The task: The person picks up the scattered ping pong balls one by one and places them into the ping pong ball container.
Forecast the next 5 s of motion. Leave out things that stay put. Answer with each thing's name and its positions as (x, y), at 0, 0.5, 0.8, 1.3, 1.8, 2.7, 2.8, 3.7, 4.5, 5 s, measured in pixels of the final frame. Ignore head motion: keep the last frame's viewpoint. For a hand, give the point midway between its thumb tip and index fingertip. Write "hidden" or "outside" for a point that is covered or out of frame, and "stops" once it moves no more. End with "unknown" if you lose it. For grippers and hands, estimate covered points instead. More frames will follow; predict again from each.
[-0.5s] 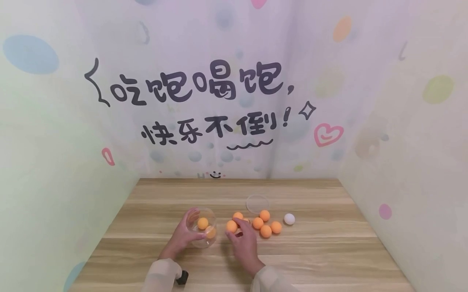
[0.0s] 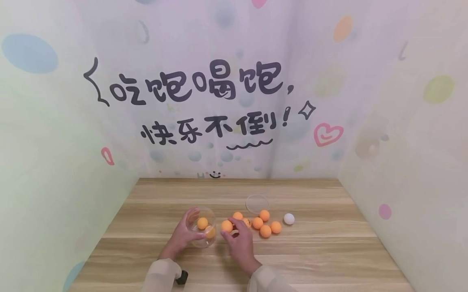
orange ping pong ball: (227, 226) (223, 226) (221, 225) (216, 224) (214, 223) (209, 220) (209, 220) (196, 236) stops
right hand: (224, 225) (220, 224) (218, 223) (213, 222) (211, 222) (206, 218) (206, 219) (208, 226) (213, 229) (219, 228)

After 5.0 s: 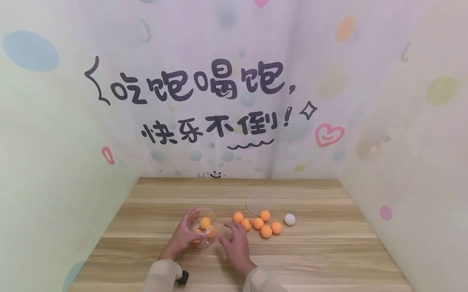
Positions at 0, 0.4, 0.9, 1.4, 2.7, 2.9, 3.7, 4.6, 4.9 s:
orange ping pong ball: (246, 224) (246, 224) (246, 224) (246, 224) (246, 224) (245, 223) hidden (239, 227) (237, 228)
right hand: (220, 228) (221, 231) (224, 230) (225, 229) (231, 228) stops

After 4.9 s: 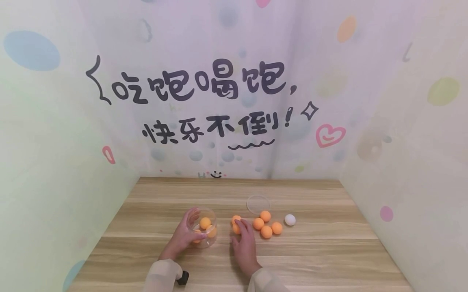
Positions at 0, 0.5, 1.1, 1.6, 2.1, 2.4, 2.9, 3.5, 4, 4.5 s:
orange ping pong ball: (238, 228) (236, 226) (231, 226) (227, 225) (221, 223) (219, 222) (214, 219) (209, 221) (196, 229) (196, 229)
right hand: (234, 228) (233, 225) (228, 224) (224, 223) (218, 221) (217, 221) (212, 218) (207, 219) (207, 221) (219, 221)

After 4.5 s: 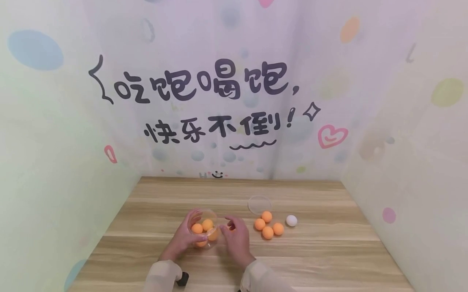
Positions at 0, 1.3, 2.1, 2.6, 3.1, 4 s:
right hand: (221, 221) (226, 230) (227, 231) (227, 232) (227, 231) (222, 226)

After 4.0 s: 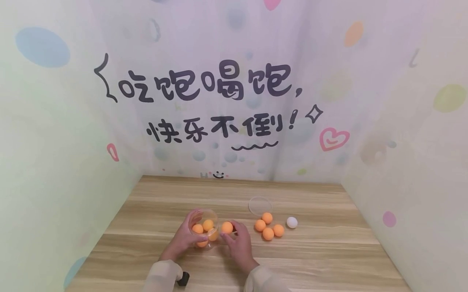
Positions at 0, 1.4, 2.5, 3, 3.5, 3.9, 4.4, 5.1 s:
orange ping pong ball: (227, 228) (212, 221) (198, 228) stops
right hand: (223, 226) (209, 219) (209, 219) (209, 219) (213, 220) (228, 224) (249, 227) (255, 228)

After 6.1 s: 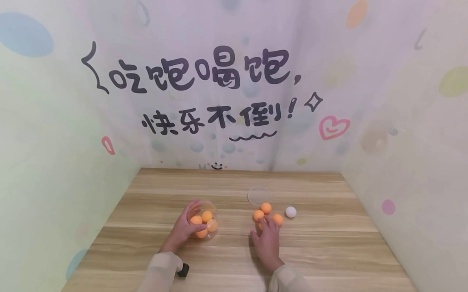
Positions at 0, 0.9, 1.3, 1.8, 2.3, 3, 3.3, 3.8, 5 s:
orange ping pong ball: (264, 224) (258, 224) (257, 223) (254, 221) (249, 222) (242, 224) (239, 227) (235, 227) (221, 217)
right hand: (254, 224) (251, 224) (250, 223) (249, 222) (244, 222) (238, 224) (235, 226) (231, 227) (218, 216)

